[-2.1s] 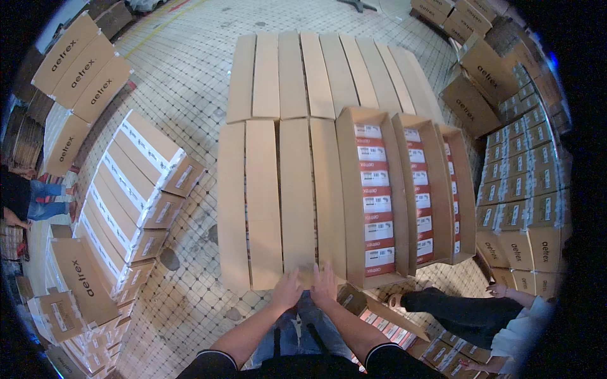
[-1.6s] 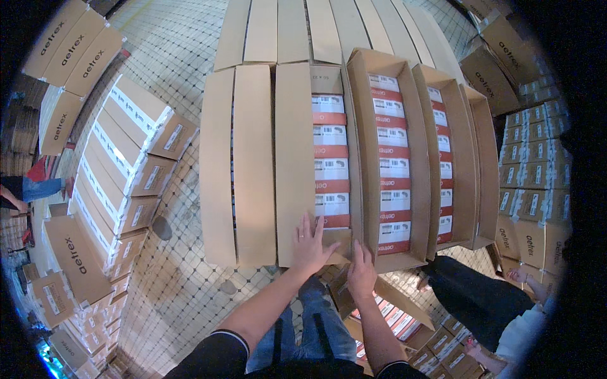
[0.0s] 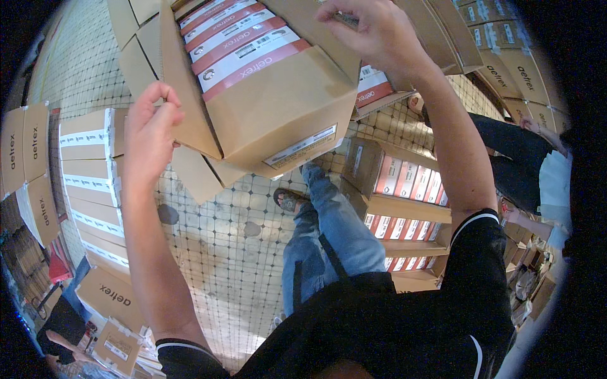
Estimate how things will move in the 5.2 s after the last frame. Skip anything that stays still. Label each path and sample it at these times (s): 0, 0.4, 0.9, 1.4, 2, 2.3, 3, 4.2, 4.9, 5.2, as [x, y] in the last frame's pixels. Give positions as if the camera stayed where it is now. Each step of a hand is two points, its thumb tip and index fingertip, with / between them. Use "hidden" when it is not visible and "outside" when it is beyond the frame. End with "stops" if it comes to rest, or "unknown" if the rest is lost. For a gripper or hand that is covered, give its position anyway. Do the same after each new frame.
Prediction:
long cardboard carton of shoeboxes: [242, 47] [243, 52] [241, 54] [249, 55] [257, 70] [261, 77] [245, 59] [236, 41] [243, 54] [213, 64]
left hand: [174, 105]/[175, 105] [197, 122]/[197, 121] [281, 165]/[277, 159] [294, 128]/[285, 120] [256, 102]/[233, 89] [242, 109]/[212, 89] [231, 116]/[210, 93] [233, 109]/[211, 89] [229, 186]/[219, 178] [265, 249]/[261, 245]
right hand: [331, 23]/[330, 17] [336, 51]/[334, 40] [322, 87]/[321, 56] [320, 67]/[325, 39] [315, 66]/[324, 40] [316, 66]/[325, 40] [319, 70]/[325, 43] [323, 82]/[333, 57] [321, 74]/[330, 51] [254, 168]/[242, 152]

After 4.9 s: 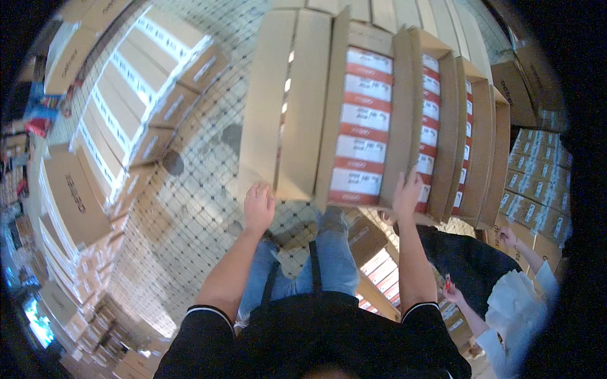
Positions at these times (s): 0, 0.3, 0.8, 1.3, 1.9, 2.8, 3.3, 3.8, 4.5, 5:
left hand: [272, 198]/[268, 186] [250, 260]/[248, 254] [282, 290]/[280, 288] [286, 290]/[284, 288] [271, 289]/[271, 287] [227, 256]/[224, 248] [299, 172]/[297, 159] [303, 186]/[302, 167] [301, 201]/[291, 202] [261, 97]/[254, 74]
right hand: [398, 176]/[414, 165] [309, 204]/[311, 186] [307, 183]/[294, 168] [307, 180]/[309, 166] [317, 183]/[317, 172] [321, 198]/[322, 176] [334, 112]/[348, 95] [330, 109]/[343, 95] stops

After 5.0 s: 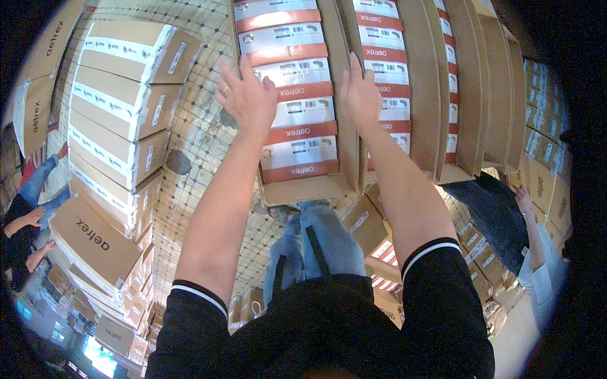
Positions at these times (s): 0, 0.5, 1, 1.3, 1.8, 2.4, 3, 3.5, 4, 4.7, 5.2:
long cardboard carton of shoeboxes: [291, 90] [287, 70] [284, 61] [283, 61] [284, 61] [280, 46] [284, 54] [315, 45] stops
left hand: [258, 78]/[241, 55] [241, 89]/[223, 65] [241, 91]/[222, 73] [242, 99]/[229, 80] [245, 101]/[232, 78] [244, 98]/[230, 77] [257, 98]/[247, 76] [96, 179]/[100, 176] [167, 70]/[173, 66] outside/[129, 4] unknown
right hand: [345, 74]/[355, 57] [343, 82]/[352, 65] [343, 86]/[350, 72] [343, 88]/[353, 75] outside/[293, 4] unknown

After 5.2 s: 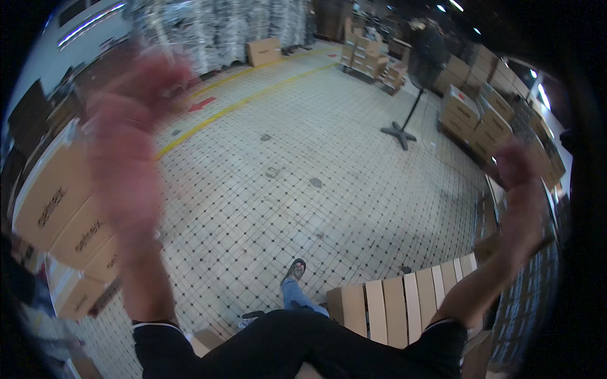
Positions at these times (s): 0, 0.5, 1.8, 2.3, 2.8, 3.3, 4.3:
left hand: [153, 148]/[174, 127] [431, 105]/[440, 109] [478, 118]/[481, 121] [492, 122]/[494, 124] [509, 139]/[510, 139] [492, 196]/[492, 200] [468, 176]/[467, 178]

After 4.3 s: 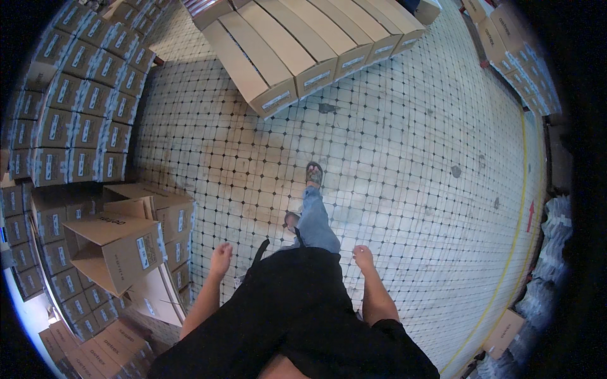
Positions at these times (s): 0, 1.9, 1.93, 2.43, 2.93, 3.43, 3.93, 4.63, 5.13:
left hand: [230, 248]/[230, 247] [236, 204]/[232, 201] [238, 187]/[234, 184] [252, 85]/[240, 80] [256, 82]/[238, 76] [236, 87]/[229, 82] [235, 86]/[229, 81] [221, 53]/[216, 55] unknown
right hand: [355, 247]/[355, 247] [341, 183]/[345, 181] [334, 168]/[338, 165] [270, 85]/[262, 69] [257, 75]/[254, 67] [279, 90]/[283, 89] [266, 45]/[276, 41] [274, 46]/[282, 47] [273, 48]/[281, 49]

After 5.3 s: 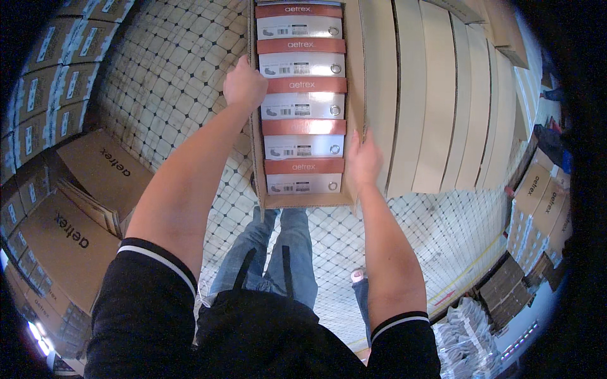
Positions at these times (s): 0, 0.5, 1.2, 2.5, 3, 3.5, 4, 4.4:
long cardboard carton of shoeboxes: [303, 87] [302, 86] [301, 87] [303, 74] [301, 67] [303, 76] [303, 85] [309, 83]
long cardboard carton of shoeboxes: [397, 91] [397, 91] [397, 91] [397, 91] [397, 91] [397, 91] [392, 84] [383, 90]
left hand: [255, 72]/[246, 62] [253, 73]/[241, 60] [253, 72]/[243, 59] [255, 80]/[246, 66] [255, 85]/[246, 69] [257, 78]/[248, 64] [277, 193]/[267, 178] [368, 149]/[370, 123]
right hand: [356, 132]/[365, 130] [357, 133]/[367, 131] [356, 132]/[366, 128] [352, 122]/[369, 113] outside [392, 77]/[395, 75] [358, 166]/[367, 157] [360, 177]/[361, 166]

